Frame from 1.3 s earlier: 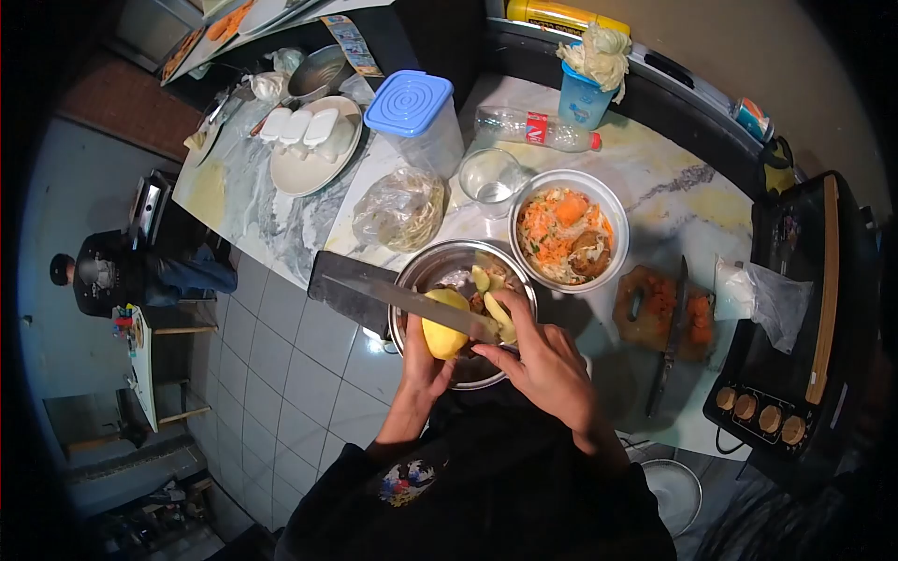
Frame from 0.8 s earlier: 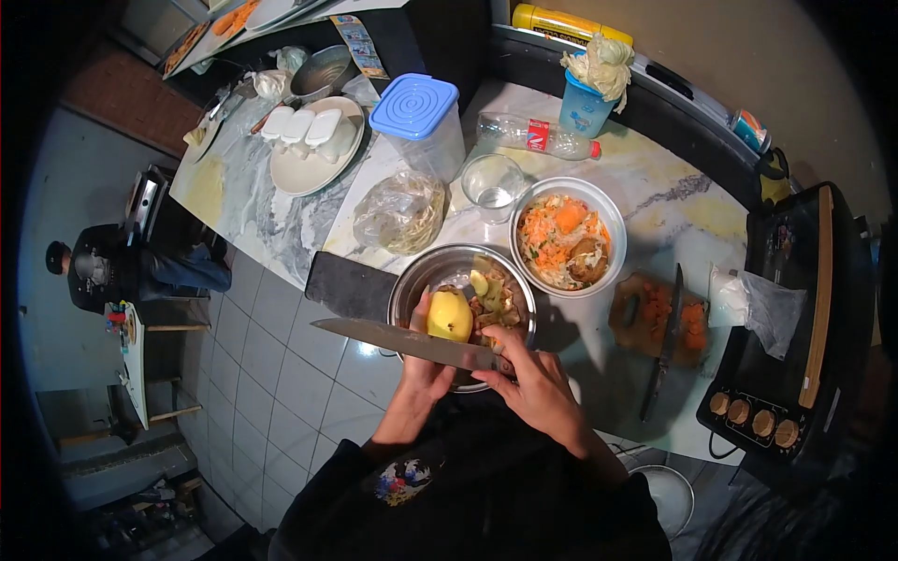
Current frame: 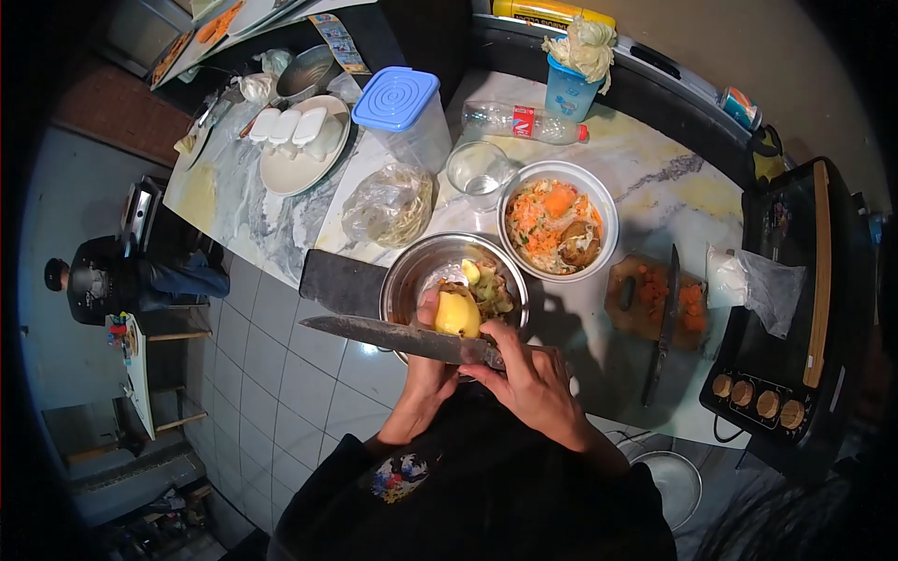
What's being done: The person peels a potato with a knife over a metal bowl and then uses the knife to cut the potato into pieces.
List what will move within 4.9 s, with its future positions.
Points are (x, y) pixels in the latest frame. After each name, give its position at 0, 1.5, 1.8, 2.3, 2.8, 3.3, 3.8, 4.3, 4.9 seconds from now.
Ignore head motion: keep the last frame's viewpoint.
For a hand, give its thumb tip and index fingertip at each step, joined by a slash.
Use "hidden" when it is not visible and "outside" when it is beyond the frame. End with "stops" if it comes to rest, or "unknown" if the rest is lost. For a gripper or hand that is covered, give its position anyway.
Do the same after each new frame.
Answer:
yellow potato: (456, 314) (464, 313) (462, 317) (484, 315) (527, 314) (532, 317) stops
large kitchen knife with wide steel blade: (418, 341) (433, 310) (477, 269) (516, 253) (577, 257) (584, 265) (577, 267) stops
left hand: (427, 294)/(460, 290) (438, 299)/(454, 280) (464, 316)/(460, 275) (459, 326)/(460, 278) (462, 318)/(471, 285) (432, 295)/(443, 247) (350, 270)/(433, 237) (466, 353)/(458, 267) (482, 327)/(471, 274)
right hand: (463, 372)/(483, 325) (484, 348)/(501, 315) (503, 327)/(520, 309) (486, 331)/(494, 306) (528, 335)/(534, 302) (534, 339)/(540, 304) stops

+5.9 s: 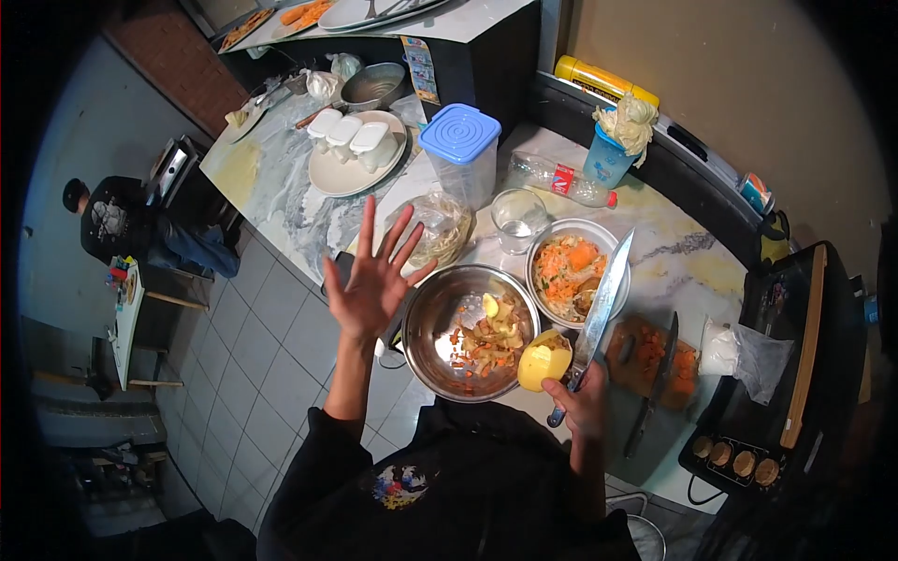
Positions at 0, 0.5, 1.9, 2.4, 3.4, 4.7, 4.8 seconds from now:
yellow potato: (544, 360) (532, 364) (520, 363) (520, 364) (519, 360) (489, 360) (489, 354)
large kitchen knife with wide steel blade: (595, 323) (582, 320) (569, 316) (567, 316) (567, 312) (524, 291) (530, 293)
left hand: (335, 258)/(377, 201) (329, 283)/(384, 221) (382, 232)/(439, 218) (404, 246)/(452, 228) (409, 260)/(451, 237) (469, 376)/(496, 334) (471, 364)/(492, 326)
right hand: (542, 381)/(555, 348) (530, 380)/(543, 354) (517, 380)/(529, 351) (518, 380)/(530, 351) (515, 377)/(528, 348) (496, 377)/(498, 333) (501, 366)/(504, 338)

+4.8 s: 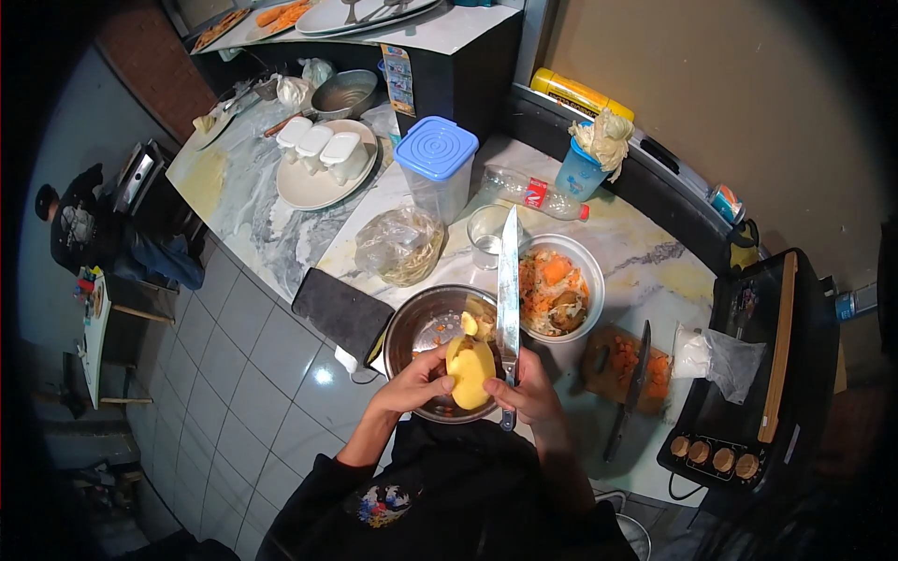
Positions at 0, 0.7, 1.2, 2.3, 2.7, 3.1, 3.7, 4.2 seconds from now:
yellow potato: (470, 373) (462, 354) (462, 354) (455, 361) (462, 368) (457, 371) (467, 376) (468, 382)
large kitchen knife with wide steel blade: (509, 311) (454, 341) (436, 365) (425, 375) (423, 383) (420, 395) (422, 395) (428, 406)
left hand: (454, 384)/(471, 344) (472, 373)/(467, 333) (468, 391)/(457, 333) (465, 404)/(446, 340) (484, 409)/(466, 343) (473, 411)/(458, 342) (477, 405)/(467, 345) (474, 410)/(471, 350)
right hand: (484, 385)/(484, 356) (498, 385)/(505, 357) (478, 401)/(496, 346) (476, 410)/(489, 358) (473, 416)/(490, 361) (472, 427)/(488, 368) (473, 428)/(490, 368) (482, 431)/(499, 371)

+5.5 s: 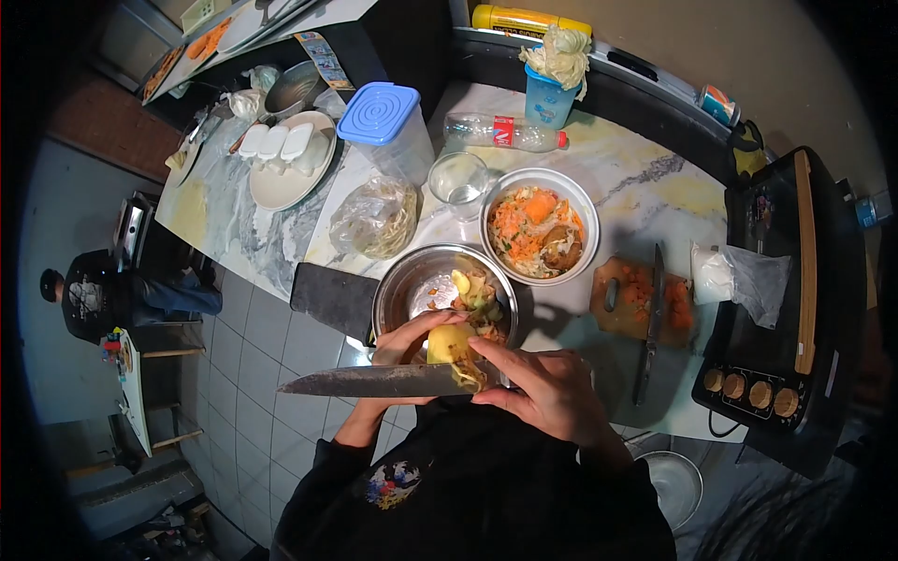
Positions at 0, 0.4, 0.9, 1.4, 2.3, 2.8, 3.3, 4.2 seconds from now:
yellow potato: (452, 348) (457, 357) (460, 358) (448, 348) (451, 349) (457, 359) (464, 365) (448, 351)
left hand: (459, 377)/(452, 316) (461, 388)/(460, 326) (459, 365)/(465, 334) (464, 379)/(453, 324) (469, 382)/(456, 329) (471, 381)/(466, 334) (473, 388)/(475, 344) (457, 372)/(454, 335)
right hand: (476, 403)/(478, 335) (472, 410)/(469, 346) (478, 410)/(474, 349) (481, 403)/(473, 344) (487, 406)/(469, 358) (479, 406)/(470, 352) (479, 409)/(470, 351) (468, 412)/(479, 355)

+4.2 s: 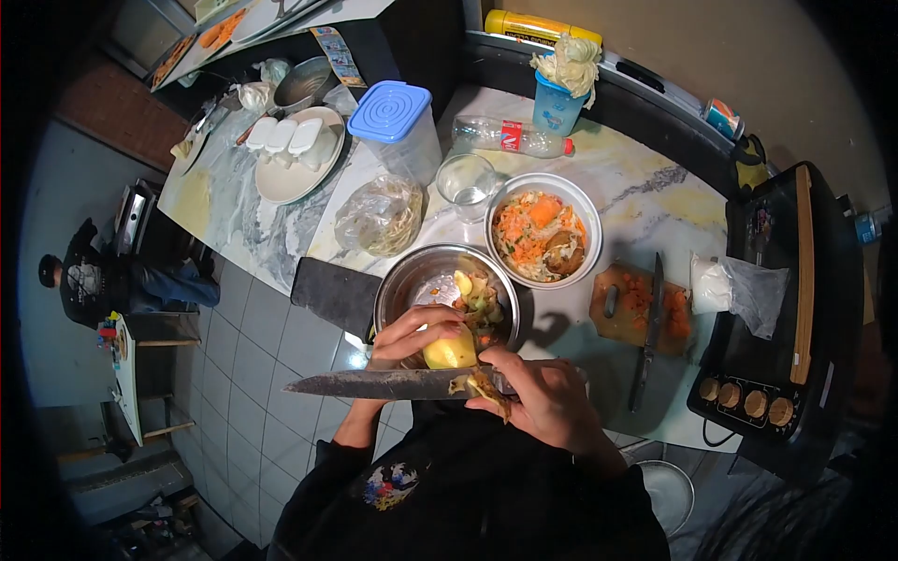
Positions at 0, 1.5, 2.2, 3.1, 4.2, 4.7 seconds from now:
yellow potato: (450, 349) (411, 317) (427, 325) (452, 341) stops
large kitchen knife with wide steel blade: (417, 384) (446, 306) (429, 343) (408, 352) (404, 365) (411, 361)
left hand: (459, 370)/(457, 333) (428, 349)/(409, 289) (397, 327)/(415, 302) (429, 340)/(443, 316) (435, 353)/(445, 327) (436, 355)/(443, 328)
right hand: (469, 410)/(482, 354) (486, 359)/(496, 325) (484, 377)/(492, 326) (461, 381)/(474, 324) (461, 387)/(479, 332) (465, 386)/(486, 333)

